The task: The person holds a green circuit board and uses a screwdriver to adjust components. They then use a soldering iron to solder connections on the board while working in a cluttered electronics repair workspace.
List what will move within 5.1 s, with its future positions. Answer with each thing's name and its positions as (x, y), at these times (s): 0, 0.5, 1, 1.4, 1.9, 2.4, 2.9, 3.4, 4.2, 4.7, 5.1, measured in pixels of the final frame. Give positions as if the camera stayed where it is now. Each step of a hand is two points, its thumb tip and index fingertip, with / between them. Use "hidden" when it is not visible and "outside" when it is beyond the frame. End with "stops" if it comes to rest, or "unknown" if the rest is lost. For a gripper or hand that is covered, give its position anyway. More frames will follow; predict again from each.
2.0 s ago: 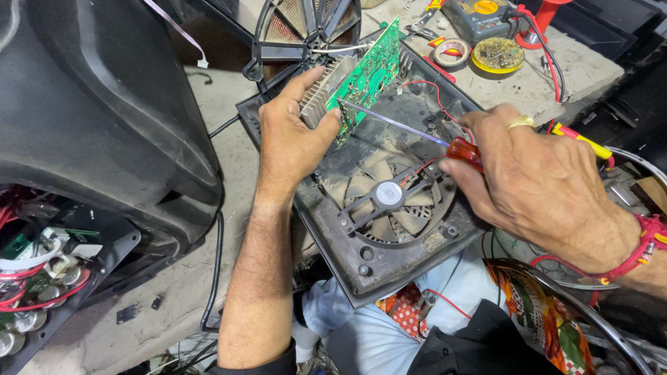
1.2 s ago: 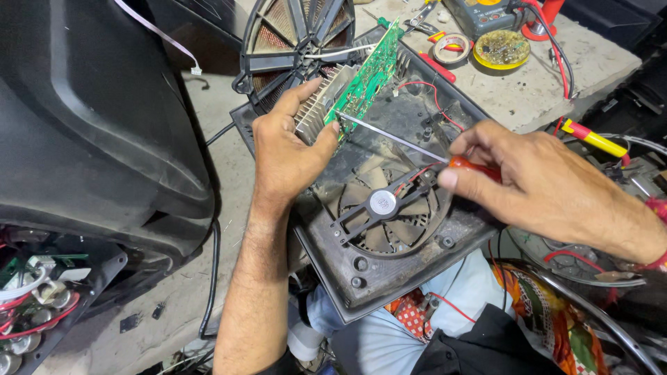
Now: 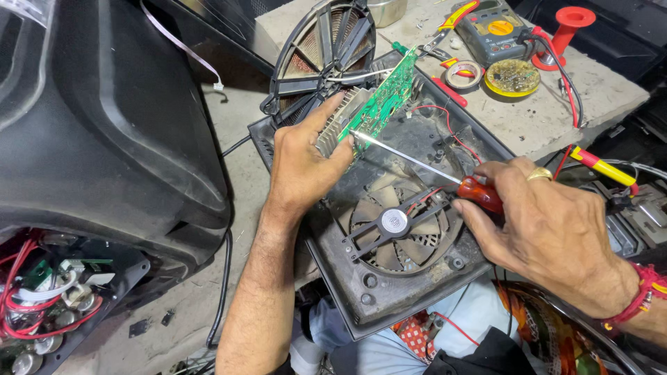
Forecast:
green circuit board with heatsink: (374, 107) (374, 106) (371, 107) (369, 105) (369, 104) (367, 106) (371, 106) (367, 100) (370, 86) (373, 81) (362, 94)
red-handled screwdriver: (456, 182) (457, 184) (455, 185) (471, 173) (463, 164) (456, 164) (474, 174) (479, 166) (477, 159) (484, 156) (468, 155)
round copper induction coil in black frame: (326, 71) (326, 71) (326, 71) (322, 65) (318, 63) (315, 65) (310, 67) (311, 73) (312, 70) (316, 64) (301, 68)
left hand: (347, 142)/(338, 95) (348, 140)/(338, 94) (347, 139)/(337, 92) (337, 131)/(326, 93) (334, 135)/(334, 86) (336, 136)/(335, 87) (357, 138)/(355, 84) (363, 148)/(348, 88) (356, 144)/(348, 81) (350, 134)/(348, 81) (344, 126)/(334, 85)
right hand: (463, 210)/(490, 177) (466, 206)/(488, 186) (454, 205)/(463, 184) (483, 197)/(491, 164) (471, 186)/(476, 156) (464, 182)/(468, 156) (478, 192)/(492, 171) (481, 181)/(500, 160) (482, 174)/(497, 150) (488, 174)/(497, 152) (482, 173)/(493, 157)

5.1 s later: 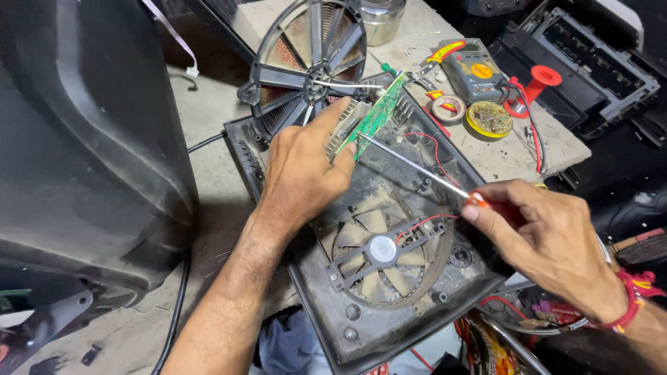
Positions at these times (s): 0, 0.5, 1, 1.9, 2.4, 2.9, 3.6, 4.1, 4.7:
green circuit board with heatsink: (372, 117) (380, 125) (374, 128) (381, 129) (378, 119) (377, 116) (368, 122) (375, 123) (371, 127)
red-handled screwdriver: (465, 195) (463, 206) (413, 176) (416, 172) (413, 169) (410, 166) (464, 221) (464, 212) (393, 154)
round copper induction coil in black frame: (312, 77) (314, 78) (318, 89) (315, 86) (316, 83) (314, 82) (306, 75) (311, 76) (306, 82)
left hand: (348, 147)/(342, 102) (354, 156)/(353, 106) (354, 162)/(351, 111) (365, 181)/(355, 121) (356, 171)/(355, 110) (357, 158)/(350, 111) (352, 151)/(342, 105) stops
right hand: (479, 215)/(487, 200) (438, 222)/(444, 198) (412, 178)/(427, 195) (417, 181)/(431, 175) (413, 179)/(424, 171) (412, 179)/(424, 169) (402, 172)/(418, 177) (399, 165)/(413, 179) (393, 161)/(407, 155)

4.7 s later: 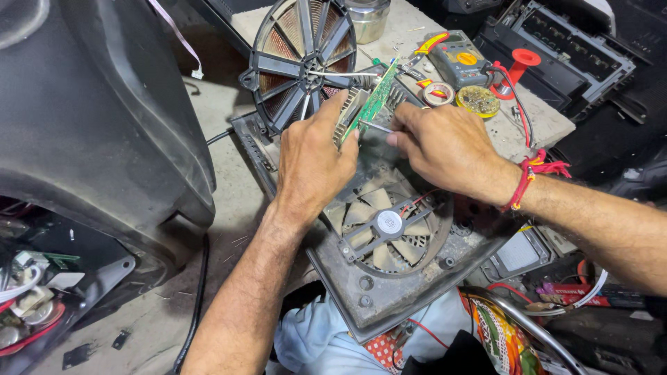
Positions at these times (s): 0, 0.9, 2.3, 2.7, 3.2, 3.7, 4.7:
green circuit board with heatsink: (369, 105) (375, 113) (373, 118) (374, 118) (373, 113) stops
red-handled screwdriver: (391, 131) (479, 183) (483, 181) (389, 141) (386, 137) stops
round copper induction coil in black frame: (306, 68) (315, 76) (310, 76) (322, 78) stops
left hand: (353, 132)/(343, 91) (356, 138)/(347, 97) (357, 145)/(351, 97) (364, 159)/(356, 99) (363, 151)/(355, 94) stops
right hand: (391, 138)/(404, 132) (383, 142)/(400, 143) (382, 143)/(403, 144) (392, 147)/(412, 149) (389, 146)/(407, 144) stops

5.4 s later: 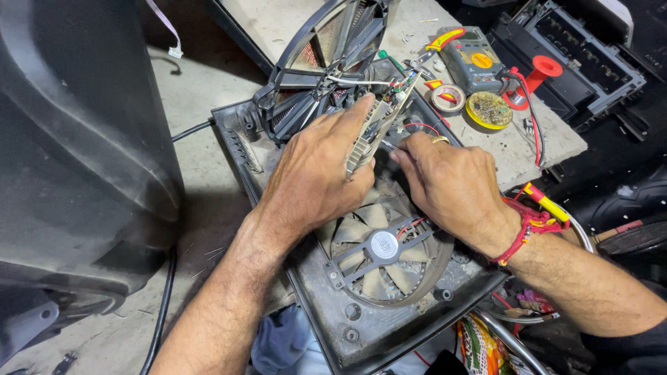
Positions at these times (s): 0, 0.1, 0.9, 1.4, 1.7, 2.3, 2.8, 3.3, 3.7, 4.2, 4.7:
green circuit board with heatsink: (379, 122) (380, 122) (372, 119) (374, 115) (374, 116) (360, 116) (335, 116) (324, 119) stops
red-handled screwdriver: (393, 148) (392, 146) (387, 142) (386, 141) (386, 138) (488, 187) (471, 155) (459, 127) (456, 115) (459, 105) (457, 111)
round copper induction coil in black frame: (328, 71) (327, 71) (311, 64) (313, 69) (316, 65) (317, 63) (286, 56) stops
left hand: (360, 158)/(363, 95) (359, 161)/(363, 95) (353, 164)/(350, 94) (354, 162)/(353, 93) (351, 161)/(354, 93) (341, 141)/(321, 86) (320, 134)/(304, 95) (314, 126)/(304, 86) (310, 124)/(302, 90) stops
right hand: (394, 158)/(415, 158) (394, 156)/(413, 153) (392, 153)/(397, 142) (390, 152)/(396, 144) (393, 148)/(403, 145) (368, 138)/(392, 142) (366, 129)/(374, 125) (350, 122)/(356, 116) (353, 121)/(359, 111) (351, 115)/(352, 100) (359, 124)/(355, 110)

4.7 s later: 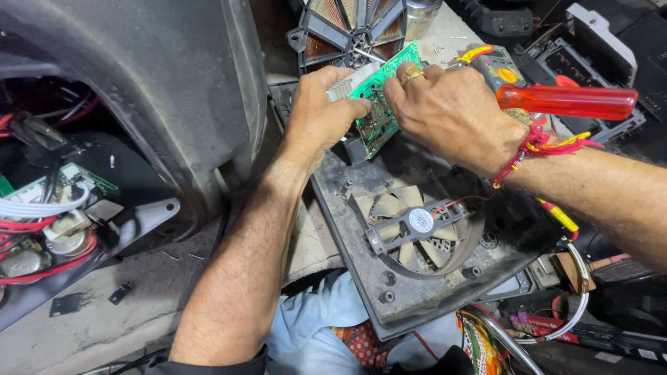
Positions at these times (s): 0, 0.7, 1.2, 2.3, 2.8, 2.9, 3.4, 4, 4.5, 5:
green circuit board with heatsink: (377, 100) (381, 102) (381, 103) (382, 106) (389, 109) (388, 111) (386, 113) (386, 112) (386, 112) (391, 114)
red-handled screwdriver: (501, 97) (505, 90) (504, 100) (506, 109) (400, 103) (519, 127) (505, 120) (503, 113) (505, 125) (510, 129)
round copper induction coil in black frame: (354, 40) (355, 42) (355, 44) (355, 47) (357, 49) (356, 51) (360, 51) (361, 51) (360, 54) (362, 57)
left hand: (368, 105)/(361, 78) (368, 108)/(361, 80) (369, 110)/(363, 84) (370, 94)/(369, 83) (378, 98)/(377, 81) (377, 99)/(375, 84) (376, 94)/(376, 90) (374, 95)/(372, 86) (376, 102)/(374, 92) (382, 108)/(380, 90)
right hand: (412, 105)/(411, 92) (411, 99)/(422, 94) (412, 102)/(426, 100) (410, 109)/(418, 101) (399, 114)/(416, 93) (415, 118)/(416, 97) (418, 110)/(417, 95) (415, 113)/(416, 99) (404, 119)/(421, 100) (400, 113)/(414, 107)

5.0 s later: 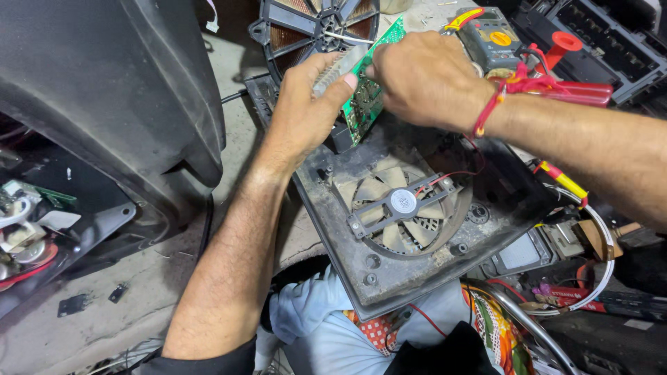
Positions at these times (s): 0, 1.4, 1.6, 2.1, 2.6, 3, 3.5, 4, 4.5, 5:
green circuit board with heatsink: (364, 83) (367, 83) (368, 82) (372, 79) (382, 76) (382, 77) (381, 73) (374, 82) stops
red-handled screwdriver: (496, 84) (494, 88) (512, 77) (585, 263) (539, 135) (519, 79) hidden hidden hidden hidden
round copper induction coil in black frame: (324, 24) (326, 21) (325, 22) (328, 20) (340, 20) (338, 22) (341, 17) stops
left hand: (352, 78)/(350, 59) (347, 89)/(352, 57) (353, 88)/(358, 55) (350, 91)/(348, 59) (353, 95)/(344, 57) (338, 103)/(340, 59) (345, 94)/(342, 56) (351, 17)/(345, 64) (377, 40)/(361, 82) (379, 42)/(362, 81)
right hand: (376, 81)/(391, 73) (390, 88)/(393, 72) (373, 78)/(387, 76) (643, 142)/(600, 152) (507, 310)/(484, 304) (511, 101)/(522, 65) (405, 64)/(401, 6) (396, 112)/(379, 33) (396, 112)/(378, 40) (395, 111)/(377, 43)

